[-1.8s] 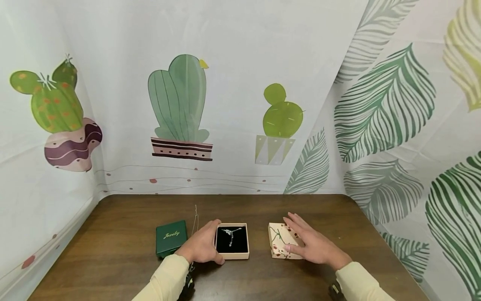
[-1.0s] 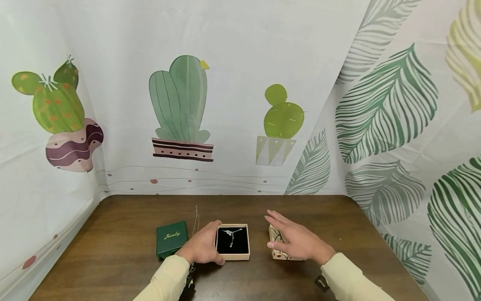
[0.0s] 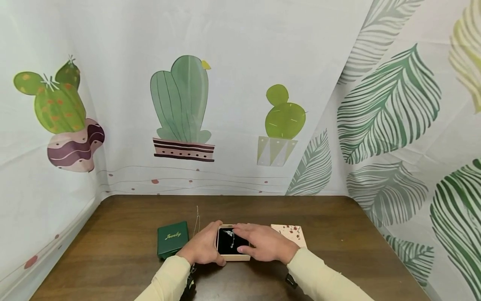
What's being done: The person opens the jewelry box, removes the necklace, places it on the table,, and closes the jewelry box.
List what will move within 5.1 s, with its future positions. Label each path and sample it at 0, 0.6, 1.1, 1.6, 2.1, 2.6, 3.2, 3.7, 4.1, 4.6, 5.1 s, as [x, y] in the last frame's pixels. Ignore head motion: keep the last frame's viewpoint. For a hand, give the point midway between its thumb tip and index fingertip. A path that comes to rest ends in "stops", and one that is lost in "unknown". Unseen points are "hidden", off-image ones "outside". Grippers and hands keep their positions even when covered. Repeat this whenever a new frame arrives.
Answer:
right hand: [237, 240] [233, 243] [237, 241] [234, 238] [234, 233] [234, 228] [233, 224] [232, 225] [232, 229] [231, 241] [238, 225]

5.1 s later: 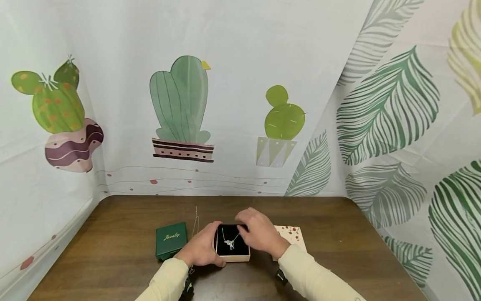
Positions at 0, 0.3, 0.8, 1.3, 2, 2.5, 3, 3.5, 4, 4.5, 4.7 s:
silver pendant necklace: [231, 242] [231, 242] [230, 243] [230, 242] [231, 234] [232, 231] [231, 228] [230, 227] [229, 223] [231, 221] [236, 222]
black velvet insert pad: [232, 241] [232, 241] [232, 240] [233, 239] [234, 233] [234, 230] stops
left hand: [226, 246] [226, 245] [226, 246] [226, 246] [229, 245] [224, 234] [222, 225] [223, 224] [227, 224] stops
right hand: [237, 226] [242, 228] [242, 232] [243, 231] [244, 223] [245, 219] [245, 217] [240, 214] [237, 228] [235, 224] [235, 220]

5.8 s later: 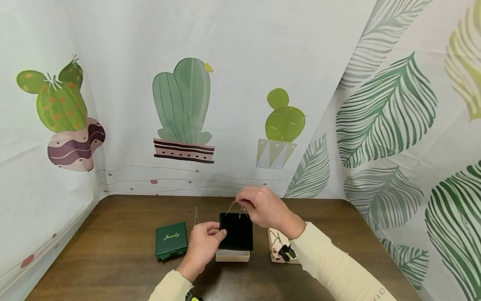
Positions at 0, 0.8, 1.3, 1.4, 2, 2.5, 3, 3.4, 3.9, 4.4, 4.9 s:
silver pendant necklace: [237, 206] [240, 202] [240, 199] [241, 199] [244, 199] [253, 201] [257, 199] [261, 190] [262, 207] [264, 211] [268, 208]
black velvet insert pad: [236, 232] [235, 235] [235, 237] [235, 238] [236, 245] [236, 247] [234, 252] [230, 253] [218, 243] stops
left hand: [226, 229] [226, 231] [225, 234] [225, 235] [227, 243] [226, 247] [223, 251] [219, 251] [207, 241] stops
right hand: [240, 204] [243, 195] [245, 187] [245, 186] [250, 180] [258, 172] [263, 168] [267, 168] [267, 177] [271, 186] [273, 193]

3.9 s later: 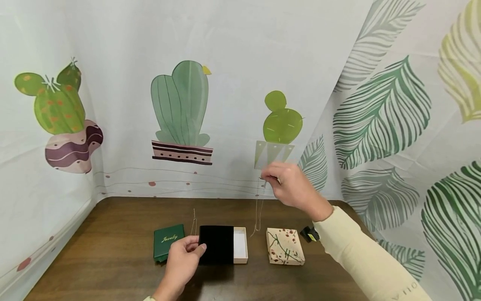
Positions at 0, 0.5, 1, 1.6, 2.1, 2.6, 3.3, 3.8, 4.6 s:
silver pendant necklace: [259, 207] [261, 211] [265, 208] [262, 210] [248, 227] [251, 247] [253, 252] [257, 264] [257, 264]
black velvet insert pad: [216, 245] [216, 244] [217, 244] [218, 242] [215, 243] [217, 244] [222, 244] [230, 246] [239, 246]
left hand: [205, 242] [205, 242] [207, 242] [207, 240] [204, 241] [206, 242] [210, 242] [219, 243] [224, 244]
right hand: [265, 178] [269, 187] [271, 194] [265, 185] [264, 240] [265, 279] [259, 288] [248, 252] [245, 249]

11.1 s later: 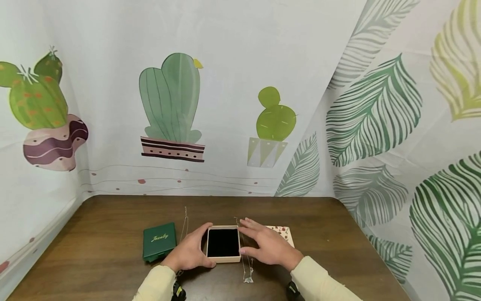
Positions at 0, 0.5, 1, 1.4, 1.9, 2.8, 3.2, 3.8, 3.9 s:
cream floral box lid: [282, 236] [282, 236] [282, 236] [282, 236] [281, 243] [281, 243] [277, 243] [267, 244] [265, 243]
right hand: [240, 240] [261, 238] [279, 241] [287, 245] [288, 245] [285, 242] [282, 241] [273, 238] [272, 238]

